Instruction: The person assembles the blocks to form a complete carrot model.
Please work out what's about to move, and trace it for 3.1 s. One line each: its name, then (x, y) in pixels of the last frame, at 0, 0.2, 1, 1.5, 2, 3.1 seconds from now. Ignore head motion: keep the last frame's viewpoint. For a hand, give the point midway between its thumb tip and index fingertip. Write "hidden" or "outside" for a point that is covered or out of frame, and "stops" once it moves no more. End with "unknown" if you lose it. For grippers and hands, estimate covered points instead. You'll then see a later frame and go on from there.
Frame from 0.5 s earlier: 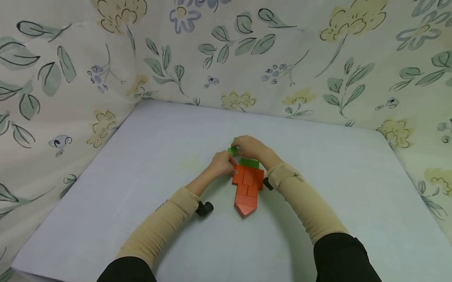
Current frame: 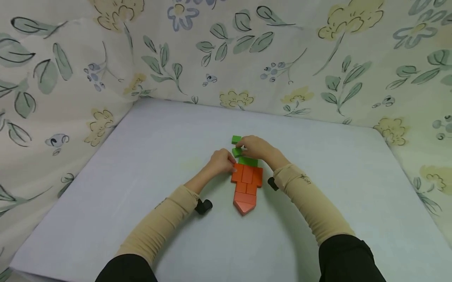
small green cube block: (236, 140) (236, 140) (236, 141) (244, 145) (248, 145) (263, 157)
right hand: (239, 152) (239, 152) (238, 138) (245, 141) (249, 145) (263, 158)

